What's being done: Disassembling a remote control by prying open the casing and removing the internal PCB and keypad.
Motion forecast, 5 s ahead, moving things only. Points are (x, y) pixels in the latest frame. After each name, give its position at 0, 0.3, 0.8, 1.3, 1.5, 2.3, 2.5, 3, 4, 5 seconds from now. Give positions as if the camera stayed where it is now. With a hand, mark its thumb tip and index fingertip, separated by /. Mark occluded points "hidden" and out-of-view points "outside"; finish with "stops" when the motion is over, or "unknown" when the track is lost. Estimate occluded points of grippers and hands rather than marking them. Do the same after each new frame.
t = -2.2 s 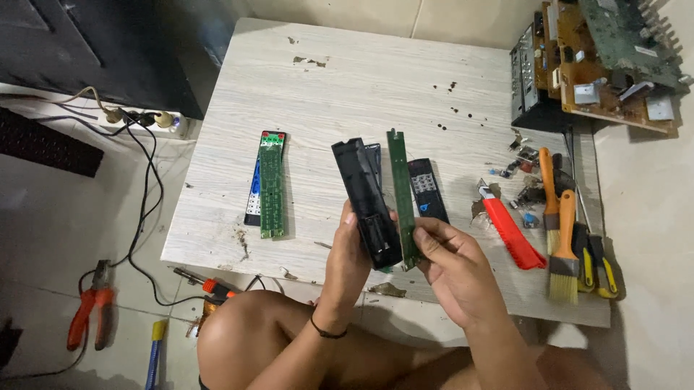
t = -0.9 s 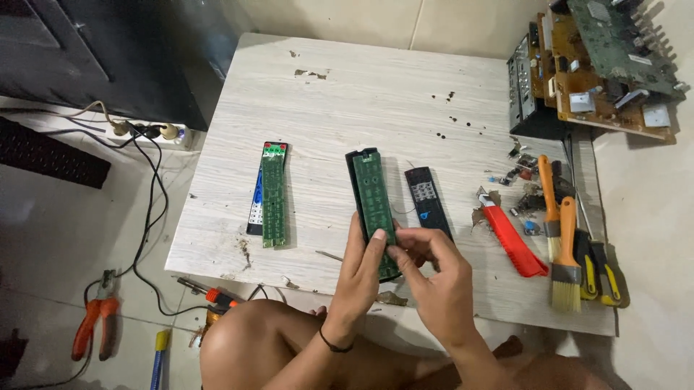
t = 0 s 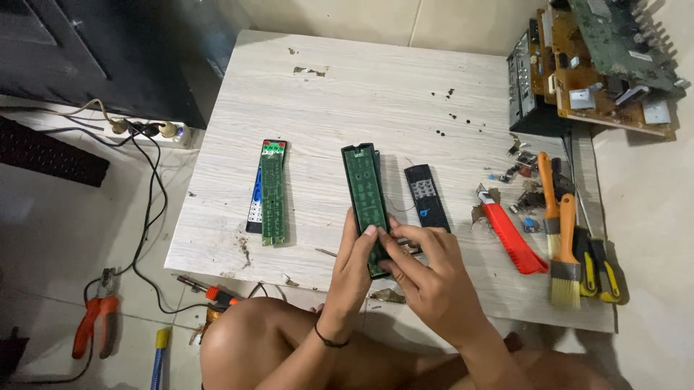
black remote back casing: (369, 210) (373, 211) (375, 210) (367, 210) (359, 209) (386, 197) (397, 200) (415, 196) (408, 196) (357, 214)
left hand: (371, 234)/(368, 200) (373, 236)/(377, 198) (372, 238)/(374, 204) (369, 234)/(372, 200) (364, 229)/(371, 199) (396, 245)/(371, 185) (402, 256)/(384, 185) (398, 242)/(381, 188) (395, 238)/(389, 207) (361, 220)/(370, 201)
right hand: (386, 268)/(380, 239) (390, 268)/(381, 240) (387, 261)/(382, 236) (384, 261)/(381, 230) (380, 269)/(378, 232) (394, 257)/(387, 247) (402, 250)/(392, 240) (409, 237)/(397, 228) (416, 239)/(417, 226) (386, 275)/(374, 244)

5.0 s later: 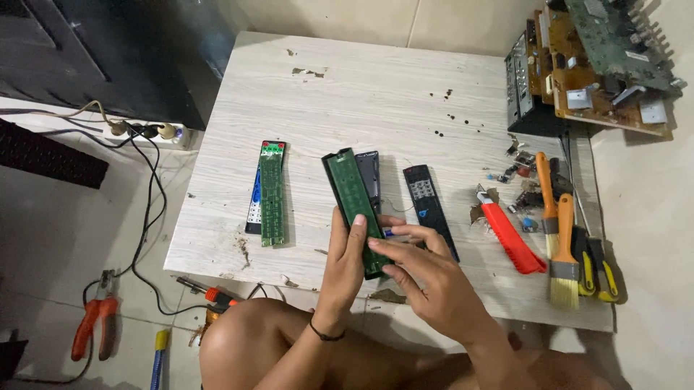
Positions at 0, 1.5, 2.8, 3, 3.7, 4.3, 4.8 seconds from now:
black remote back casing: (356, 213) (355, 206) (354, 205) (358, 203) (357, 199) (351, 204) (353, 208)
dark green remote circuit board: (357, 213) (360, 205) (363, 198) (365, 197) (366, 198) (359, 197) (353, 203)
left hand: (360, 220)/(369, 200) (356, 222)/(370, 192) (355, 235)/(367, 186) (361, 231)/(367, 185) (386, 255)/(376, 188) (389, 262)/(373, 190) (384, 254)/(369, 192)
right hand: (385, 274)/(372, 243) (378, 277)/(378, 255) (391, 266)/(389, 239) (393, 262)/(394, 241) (402, 266)/(403, 249) (406, 268)/(396, 251) (405, 279)/(391, 252)

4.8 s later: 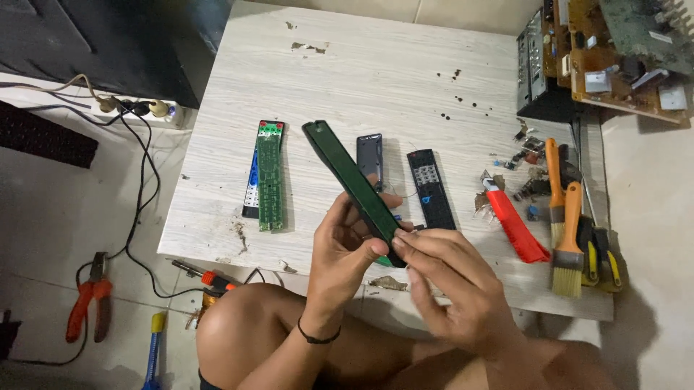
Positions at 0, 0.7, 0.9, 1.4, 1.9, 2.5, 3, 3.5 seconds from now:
black remote back casing: (357, 197) (357, 189) (356, 189) (405, 210) (419, 277) (381, 191) (334, 174) (345, 176)
dark green remote circuit board: (357, 192) (357, 186) (356, 186) (406, 210) (395, 203) (382, 194) (334, 173) (343, 173)
left hand: (390, 247)/(373, 180) (366, 213)/(378, 192) (366, 216)/(375, 189) (408, 258)/(416, 210) (397, 258)/(419, 231) (390, 233)/(396, 213) (353, 206)/(354, 180) (350, 207)/(358, 179)
right hand: (410, 273)/(397, 245) (374, 281)/(371, 253) (392, 257)/(402, 234) (411, 249)/(423, 205) (416, 283)/(402, 267) (446, 244)/(461, 199) (440, 240)/(456, 214) (441, 241)/(456, 215)

